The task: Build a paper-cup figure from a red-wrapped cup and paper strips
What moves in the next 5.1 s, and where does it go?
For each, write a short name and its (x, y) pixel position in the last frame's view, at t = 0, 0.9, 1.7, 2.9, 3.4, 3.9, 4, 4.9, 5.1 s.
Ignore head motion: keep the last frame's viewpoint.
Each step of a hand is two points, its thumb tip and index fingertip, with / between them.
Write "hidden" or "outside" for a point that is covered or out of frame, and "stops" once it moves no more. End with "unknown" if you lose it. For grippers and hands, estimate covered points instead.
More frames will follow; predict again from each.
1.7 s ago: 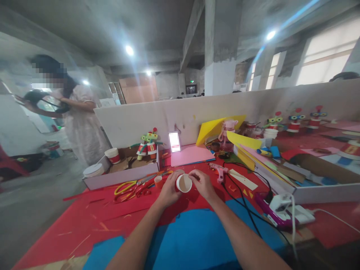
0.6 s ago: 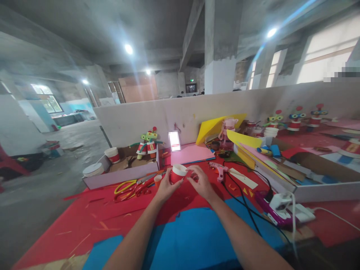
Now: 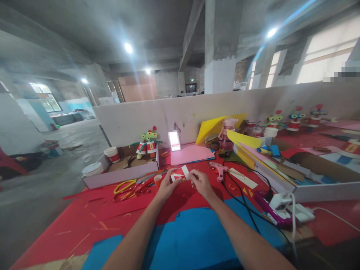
red-wrapped paper cup: (181, 175) (178, 176) (179, 174) (193, 165) (189, 181) (187, 173) (189, 171) (185, 173) (188, 170)
green and brown cardboard disc: hidden hidden hidden (179, 174) (179, 174) (182, 177) (183, 179) (188, 184) (186, 181)
left hand: (181, 178)/(179, 171) (176, 173)/(176, 172) (178, 176)/(176, 172) (203, 209)/(197, 188) unknown
right hand: (189, 174)/(189, 180) (188, 173)/(187, 181) (186, 175)/(187, 180) (203, 164)/(201, 169) (193, 173)/(194, 180) (184, 180)/(191, 164) (187, 175)/(195, 160) (188, 173)/(187, 168) (191, 170)/(194, 163)

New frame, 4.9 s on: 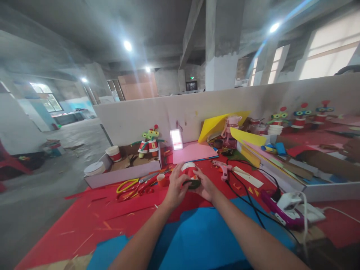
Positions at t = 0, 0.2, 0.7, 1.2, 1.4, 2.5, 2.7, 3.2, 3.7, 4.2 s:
red-wrapped paper cup: (189, 172) (192, 168) (187, 179) (190, 174) (188, 172) stops
green and brown cardboard disc: (193, 184) (190, 180) (178, 178) (184, 178) (183, 176) (188, 176) (188, 177) (187, 176) (187, 185) hidden
left hand: (189, 182)/(192, 182) (186, 178)/(185, 179) (175, 170)/(173, 172) (181, 173)/(177, 175) (180, 173)/(176, 175) (183, 176)/(179, 176) (185, 180)/(182, 165) (187, 180)/(183, 167) (186, 178)/(181, 178) (185, 179)/(187, 178)
right hand: (192, 172)/(191, 167) (196, 169)/(198, 162) (193, 173)/(190, 171) (194, 169)/(192, 167) (191, 172)/(190, 163) (188, 178)/(190, 164) (189, 178)/(189, 165) (188, 177)/(191, 164) (191, 172)/(194, 163) (194, 171)/(190, 167)

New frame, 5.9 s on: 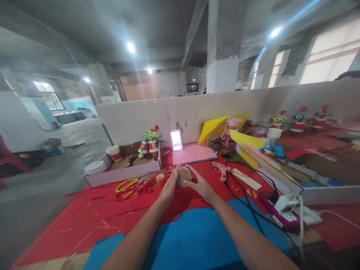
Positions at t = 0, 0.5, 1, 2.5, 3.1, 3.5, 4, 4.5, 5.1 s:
red-wrapped paper cup: (185, 175) (185, 176) (184, 176) (181, 174) stops
green and brown cardboard disc: (183, 178) (184, 180) (184, 180) (185, 178) (181, 175) (183, 175) (186, 178) (188, 177) (192, 175)
right hand: (184, 182)/(186, 165) (186, 183)/(183, 167) (186, 182)/(184, 170) (194, 171)/(194, 175) (198, 167)/(199, 171) (192, 172)/(190, 173) (195, 176)/(194, 179) (196, 176)/(196, 178) (199, 172)/(199, 174)

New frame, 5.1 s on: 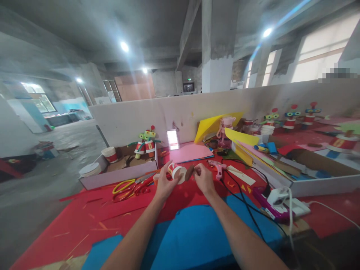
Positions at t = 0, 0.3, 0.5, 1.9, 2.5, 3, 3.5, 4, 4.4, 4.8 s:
red-wrapped paper cup: (176, 173) (178, 173) (178, 173) hidden (179, 179) (183, 180) (182, 178) (181, 177) (182, 178) (178, 176)
green and brown cardboard disc: (189, 173) (187, 178) (186, 178) hidden (183, 181) (186, 181) (184, 178) (183, 178) (183, 179) (180, 177)
pink hot glue gun: (218, 167) (218, 167) (218, 167) (218, 167) (218, 167) (218, 167) (218, 167) (218, 165) (218, 165) (221, 159)
right hand: (195, 170)/(195, 172) (193, 174)/(193, 176) (193, 175)/(192, 176) (183, 182)/(182, 178) (187, 191)/(181, 167) (190, 190)/(183, 169) (194, 177)/(195, 159) (223, 172)/(219, 171) (216, 169)/(221, 171) (219, 161)/(221, 167)

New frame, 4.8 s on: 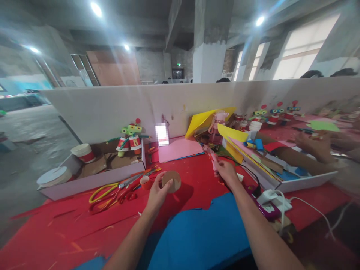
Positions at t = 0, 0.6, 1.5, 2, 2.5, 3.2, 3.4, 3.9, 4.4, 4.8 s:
green and brown cardboard disc: (171, 182) (159, 184) (172, 189) (172, 190) (173, 191) hidden hidden hidden hidden hidden
pink hot glue gun: (213, 158) (202, 165) (203, 183) (202, 184) (202, 183) (201, 184) (200, 186) (195, 192) stops
left hand: (172, 179)/(168, 173) (158, 182)/(163, 176) (163, 187)/(164, 167) (164, 185)/(167, 169) (165, 185)/(169, 169) stops
right hand: (212, 162)/(214, 168) (202, 170)/(201, 177) (205, 194)/(200, 190) (204, 195)/(200, 188) (204, 192)/(199, 187) (204, 194)/(199, 189) (202, 196)/(198, 194) (197, 203)/(191, 197) stops

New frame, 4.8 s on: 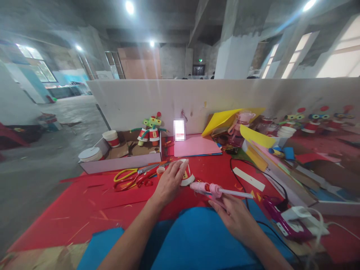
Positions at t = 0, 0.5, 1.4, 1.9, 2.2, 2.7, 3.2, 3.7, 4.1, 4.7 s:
green and brown cardboard disc: hidden hidden (189, 183) (189, 183) (189, 183) (189, 184) (190, 183) (179, 170) (180, 176) (182, 180)
pink hot glue gun: (209, 190) (215, 187) (220, 179) (221, 180) (222, 180) (222, 180) (223, 178) (221, 172) (222, 169) (219, 173)
left hand: (181, 180)/(189, 161) (180, 179)/(187, 160) (180, 178)/(187, 160) (181, 178)/(187, 160) (182, 179)/(187, 160) (181, 179)/(187, 160) (182, 179)/(186, 160) (179, 169)/(178, 162) (180, 176)/(176, 157) (182, 180)/(179, 157)
right hand: (211, 200)/(204, 192) (217, 197)/(211, 192) (221, 188)/(214, 183) (222, 188)/(216, 185) (222, 187)/(215, 181) (223, 188)/(217, 186) (223, 186)/(219, 185) (222, 178)/(220, 189) (225, 177)/(222, 186) (221, 181)/(221, 191)

